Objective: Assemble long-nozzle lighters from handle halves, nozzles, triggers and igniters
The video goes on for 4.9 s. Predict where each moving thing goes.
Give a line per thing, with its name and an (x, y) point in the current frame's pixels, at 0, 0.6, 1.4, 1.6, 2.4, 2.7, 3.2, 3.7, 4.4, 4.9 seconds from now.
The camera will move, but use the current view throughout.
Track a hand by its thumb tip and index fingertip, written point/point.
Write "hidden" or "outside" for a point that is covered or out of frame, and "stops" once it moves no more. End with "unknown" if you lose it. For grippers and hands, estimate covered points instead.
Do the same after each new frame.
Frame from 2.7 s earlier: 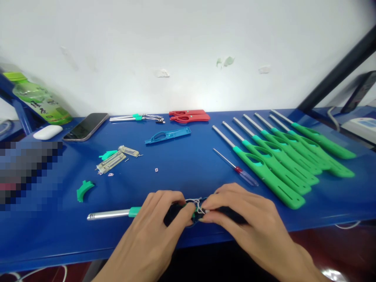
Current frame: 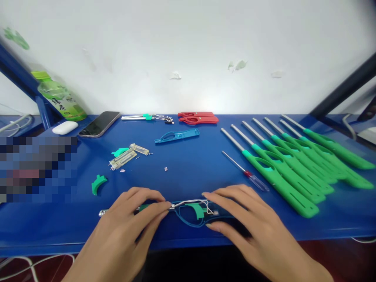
clear lighter fuel tank: (140, 150) (140, 150) (140, 150) (140, 150) (140, 150) (140, 150) (140, 150) (140, 150) (138, 150) (166, 136)
left hand: (163, 210)/(173, 207) (173, 206)/(186, 204) (171, 208)/(185, 208) (172, 208)/(186, 209) (165, 209)/(185, 208) (174, 207)/(189, 202) (171, 206)/(182, 197) (98, 180)/(98, 170) (104, 176)/(110, 167) (152, 169)/(159, 164)
right hand: (213, 220)/(203, 196) (221, 209)/(204, 200) (212, 190)/(207, 198) (208, 188)/(204, 196) (204, 184)/(202, 194) (215, 193)/(212, 198) (223, 191)/(215, 187) (176, 149)/(174, 149) (138, 156)/(135, 144) (166, 138)/(168, 131)

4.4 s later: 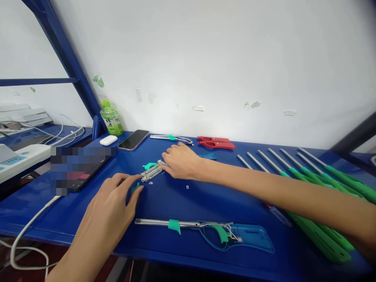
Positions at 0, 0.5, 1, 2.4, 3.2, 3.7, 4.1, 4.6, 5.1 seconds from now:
clear lighter fuel tank: (164, 165) (192, 157) (273, 197) (247, 199) (249, 203) (251, 201) (248, 204) (248, 203) (260, 219)
small white square clip: (187, 187) (187, 187) (186, 182) (237, 190) (240, 191) (241, 192) (242, 193) (242, 196) hidden
left hand: (141, 184)/(142, 177) (177, 184)/(182, 181) (189, 183)/(186, 175) (229, 185)/(240, 194) (226, 187)/(237, 198) (225, 189)/(225, 207) (228, 189)/(227, 215) (224, 193)/(231, 218) (229, 215)/(234, 221)
right hand: (164, 170)/(162, 159) (193, 158)/(193, 152) (277, 207)/(267, 198) (251, 208)/(238, 195) (253, 213)/(240, 197) (254, 211)/(242, 196) (252, 217)/(240, 198) (253, 214)/(241, 197) (266, 216)/(255, 220)

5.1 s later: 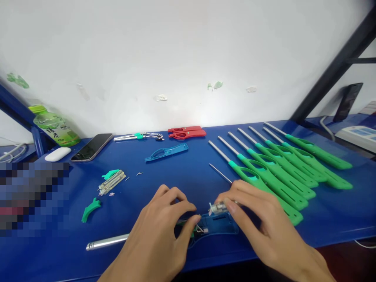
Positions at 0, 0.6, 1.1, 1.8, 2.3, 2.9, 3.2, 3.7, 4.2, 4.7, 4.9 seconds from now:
blue long-nozzle lighter body: (183, 230) (190, 232) (191, 233) (189, 231) (190, 232) stops
clear lighter fuel tank: (220, 208) (212, 215) (212, 216) (210, 218) stops
left hand: (193, 210)/(200, 215) (186, 217)/(198, 220) (187, 220)/(198, 221) (188, 220)/(197, 224) stops
right hand: (226, 203)/(217, 209) (219, 210)/(212, 218) (219, 212)/(206, 214) (218, 220)/(204, 213) (221, 216)/(207, 212) (221, 216)/(206, 211) (220, 217)/(207, 215) (219, 220)/(204, 213) (220, 216)/(209, 215) (219, 220)/(205, 214) (219, 220)/(205, 213)

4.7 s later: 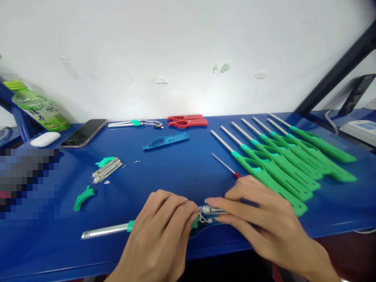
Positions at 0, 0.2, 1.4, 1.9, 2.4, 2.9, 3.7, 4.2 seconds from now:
blue long-nozzle lighter body: (193, 225) (193, 225) (194, 224) (188, 221) (188, 221) (182, 221) stops
clear lighter fuel tank: (214, 210) (214, 210) (222, 207) (217, 205) (216, 206) (216, 211) stops
left hand: (188, 212)/(198, 216) (188, 210)/(199, 215) (185, 215)/(198, 209) (176, 227)/(190, 213) (173, 232)/(190, 213) (170, 235)/(195, 213) (176, 227)/(201, 216) (171, 227)/(202, 215)
right hand: (223, 211)/(208, 204) (223, 210)/(208, 204) (221, 214)/(213, 199) (224, 206)/(215, 198) (225, 205)/(213, 196) (224, 213)/(208, 202) (231, 209)/(224, 210) (230, 204)/(223, 211)

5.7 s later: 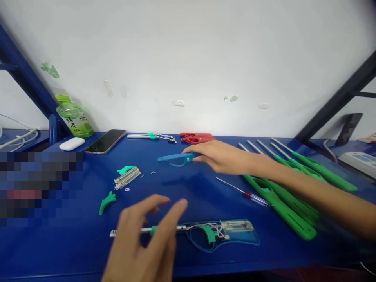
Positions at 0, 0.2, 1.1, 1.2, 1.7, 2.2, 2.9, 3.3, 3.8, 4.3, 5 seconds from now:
blue long-nozzle lighter body: (194, 233) (194, 233) (193, 235) (192, 234) (193, 235) (194, 236) (194, 240) (195, 245) (196, 246) (199, 244) (202, 236)
blue handle cover half: (183, 158) (209, 210) (220, 234) (218, 234) (219, 235) (220, 236) (225, 240) (226, 250) (230, 252) (232, 252) (229, 239)
left hand: (157, 217)/(176, 194) (162, 229)/(176, 200) (167, 233)/(189, 220) (168, 233)/(189, 219) (166, 237)/(191, 219) (165, 238)/(191, 217) (176, 247)/(188, 227) (174, 250)/(192, 224) (173, 266)/(189, 230) (170, 246)/(195, 225) (182, 247)/(195, 222)
right hand: (195, 165)/(184, 158) (226, 206)/(200, 196) (234, 246)/(218, 218) (232, 245)/(217, 217) (233, 243)/(215, 216) (229, 245)/(214, 215) (233, 250)/(222, 225) (238, 267)/(222, 229) (239, 270)/(222, 231) (242, 271)/(223, 234) (233, 240)/(226, 227)

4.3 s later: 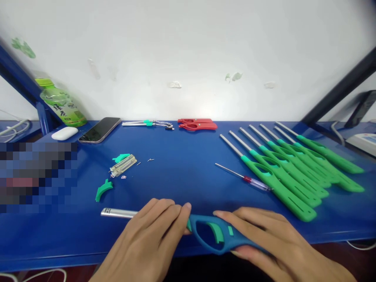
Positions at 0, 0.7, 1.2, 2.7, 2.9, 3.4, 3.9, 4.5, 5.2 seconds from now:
blue long-nozzle lighter body: (195, 227) (199, 219) (188, 208) (195, 206) stops
blue handle cover half: (228, 235) (226, 223) hidden hidden hidden hidden hidden hidden hidden
red and clear handled screwdriver: (247, 179) (247, 179) (247, 179) (300, 183) (374, 188) (355, 189) (336, 189) (331, 186) (320, 183)
tiny silver screw: (150, 160) (150, 160) (150, 160) (147, 144) (164, 153) (239, 193) stops
left hand: (166, 229)/(192, 210) (179, 230)/(192, 206) (173, 217)/(184, 203) (148, 146)/(144, 149) (184, 171)/(179, 184) (237, 189)/(246, 195) (238, 194)/(248, 197) (234, 193)/(243, 196) (231, 192)/(241, 199)
right hand: (238, 250)/(221, 218) (230, 223)/(223, 211) (240, 220)/(214, 206) (307, 191)/(318, 180) outside (375, 190)/outside (331, 188)/outside (322, 186)/outside (317, 181)/(351, 165)

